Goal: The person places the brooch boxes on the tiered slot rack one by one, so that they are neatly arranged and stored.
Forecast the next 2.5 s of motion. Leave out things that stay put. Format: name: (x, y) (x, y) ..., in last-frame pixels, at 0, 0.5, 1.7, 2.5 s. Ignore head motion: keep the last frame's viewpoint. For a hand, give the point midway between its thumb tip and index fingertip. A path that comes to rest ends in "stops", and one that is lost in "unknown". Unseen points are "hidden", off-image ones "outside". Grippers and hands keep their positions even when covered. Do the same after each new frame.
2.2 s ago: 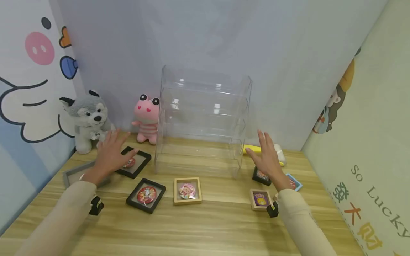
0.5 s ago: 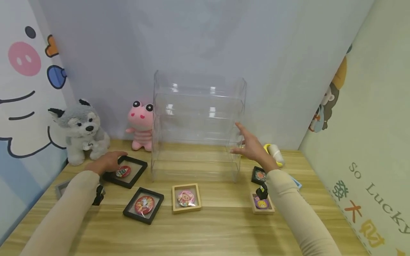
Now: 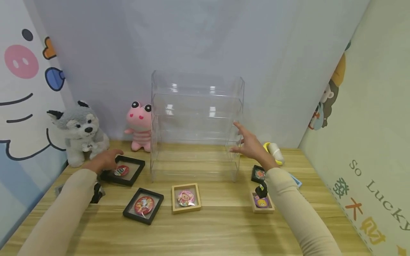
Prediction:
black box with Christmas tree brooch: (122, 171) (124, 170) (118, 138) (154, 94)
left hand: (121, 158) (119, 156) (112, 127) (141, 88)

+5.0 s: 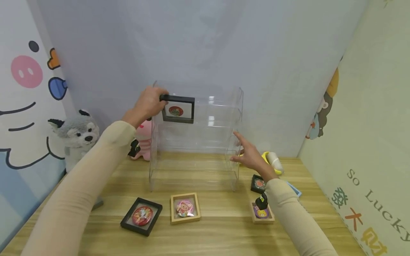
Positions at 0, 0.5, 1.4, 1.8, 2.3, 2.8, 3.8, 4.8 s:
left hand: (169, 100) (168, 96) (167, 97) (167, 96) (162, 95) (128, 121) (75, 181) unknown

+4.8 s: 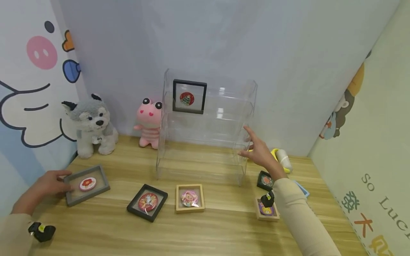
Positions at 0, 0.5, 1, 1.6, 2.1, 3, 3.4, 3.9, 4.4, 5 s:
gray box with red flower brooch: hidden hidden (91, 181) (115, 165) (142, 148) (197, 116) (213, 107) (224, 98) (229, 99) (232, 104)

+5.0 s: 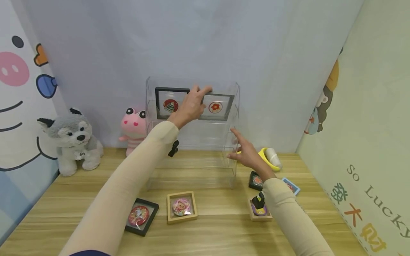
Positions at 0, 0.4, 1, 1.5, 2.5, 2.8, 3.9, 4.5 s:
left hand: (207, 99) (206, 100) (207, 99) (200, 122) (179, 195) (180, 198) (180, 201) (181, 202)

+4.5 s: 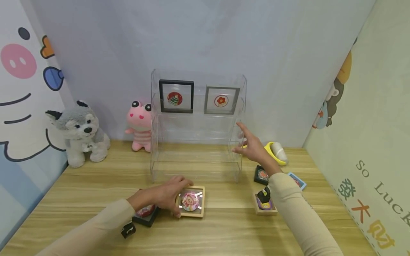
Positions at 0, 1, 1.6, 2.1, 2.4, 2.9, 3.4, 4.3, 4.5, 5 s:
yellow box with pink brooch: (191, 201) (193, 197) (191, 195) (191, 166) (187, 144) (183, 120) (181, 118) (182, 122) stops
left hand: (186, 195) (188, 190) (186, 184) (184, 158) (181, 139) (177, 116) stops

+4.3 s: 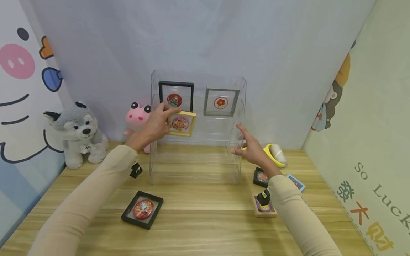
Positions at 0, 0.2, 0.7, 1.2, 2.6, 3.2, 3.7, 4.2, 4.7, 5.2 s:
black box with red-orange brooch: (143, 209) (143, 209) (143, 209) (143, 209) (143, 209) (143, 209) (148, 200) (149, 196) (163, 182) (190, 147)
left hand: (175, 117) (175, 117) (174, 117) (162, 136) (145, 202) (146, 201) (148, 192) (148, 187) (159, 174) (184, 143)

